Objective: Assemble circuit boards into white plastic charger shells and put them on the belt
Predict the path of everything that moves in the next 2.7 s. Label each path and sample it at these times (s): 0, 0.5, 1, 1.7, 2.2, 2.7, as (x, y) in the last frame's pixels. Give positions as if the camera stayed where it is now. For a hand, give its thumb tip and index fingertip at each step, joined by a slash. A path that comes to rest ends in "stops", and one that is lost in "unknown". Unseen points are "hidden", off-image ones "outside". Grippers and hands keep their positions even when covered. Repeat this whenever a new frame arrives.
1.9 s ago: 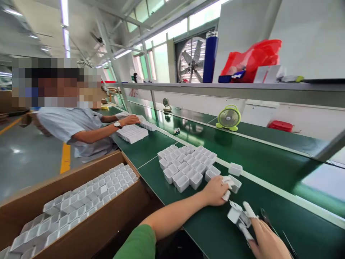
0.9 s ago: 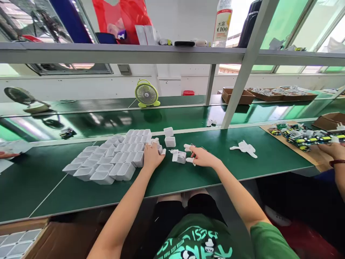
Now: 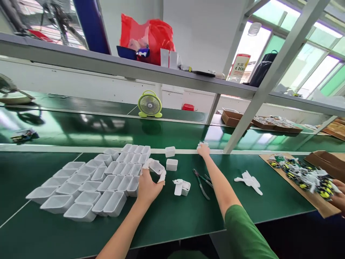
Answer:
white plastic charger shell: (156, 168) (163, 171) (165, 177) (166, 179) (168, 182) (172, 175)
circuit board with white plug: (203, 144) (211, 141) (205, 158) (207, 160) (206, 160) (210, 149)
left hand: (161, 174)/(153, 160) (168, 180)/(154, 162) (173, 189)/(160, 163) (174, 190)/(164, 166) (173, 191)/(165, 169) (174, 184)/(170, 163)
right hand: (198, 147)/(201, 145) (211, 138)/(212, 138) (206, 154)/(203, 147) (212, 162)/(207, 155) (206, 161)/(209, 159) (213, 152)/(207, 146)

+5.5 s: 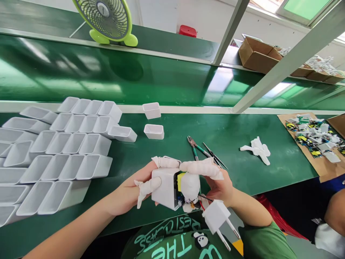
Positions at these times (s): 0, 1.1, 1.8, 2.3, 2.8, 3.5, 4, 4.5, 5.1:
white plastic charger shell: (166, 189) (168, 191) (199, 208) (196, 196) (198, 198) (200, 199) (196, 197) (197, 199) (184, 200)
circuit board with white plug: hidden (187, 192) (193, 223) (195, 198) (192, 196) (196, 197) (191, 195) (191, 196) (183, 199)
left hand: (157, 178)/(175, 162) (158, 182)/(176, 167) (176, 194)/(187, 181) (174, 205)/(189, 196) (163, 207)/(174, 192) unknown

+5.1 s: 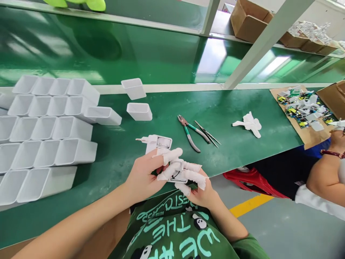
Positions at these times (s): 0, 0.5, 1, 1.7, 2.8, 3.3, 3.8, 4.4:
white plastic charger shell: (178, 173) (175, 171) (186, 171) (190, 180) (184, 182) (180, 190) (186, 183) (171, 181)
circuit board with white plug: (176, 172) (174, 172) (198, 168) (201, 157) (181, 182) (175, 189) (182, 181) (169, 180)
left hand: (171, 162)/(181, 155) (151, 159)/(163, 149) (149, 161)/(161, 150) (174, 209)/(152, 172) (172, 182)/(175, 170) unknown
right hand: (179, 183)/(177, 174) (176, 178)/(172, 174) (195, 183)/(192, 172) (199, 188)/(199, 165) (182, 199)/(185, 179) (190, 194)/(195, 172) (182, 197)/(185, 181) (174, 193)/(171, 178)

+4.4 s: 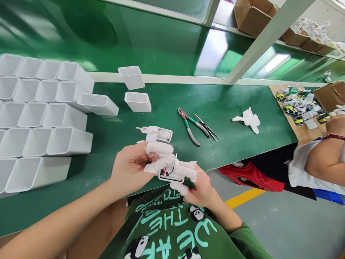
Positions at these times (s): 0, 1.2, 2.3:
white plastic charger shell: (172, 173) (192, 160) (193, 171)
circuit board with white plug: (170, 171) (188, 157) (199, 144)
left hand: (168, 157)/(169, 154) (150, 152)/(170, 139) unknown
right hand: (174, 185)/(172, 169) (187, 174)/(189, 162) (201, 167)/(193, 158)

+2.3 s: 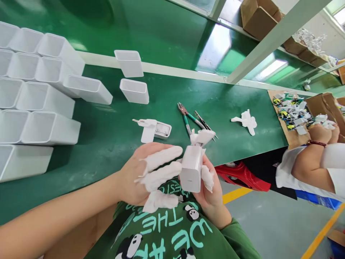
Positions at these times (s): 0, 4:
white plastic charger shell: (192, 169) (183, 169)
circuit board with white plug: (199, 142) (187, 142)
right hand: (202, 165)/(191, 156) (194, 170)/(186, 158)

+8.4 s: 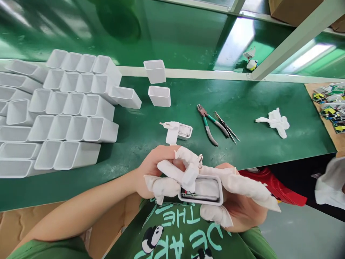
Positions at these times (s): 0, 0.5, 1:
circuit board with white plug: (197, 189) (199, 185) (200, 181)

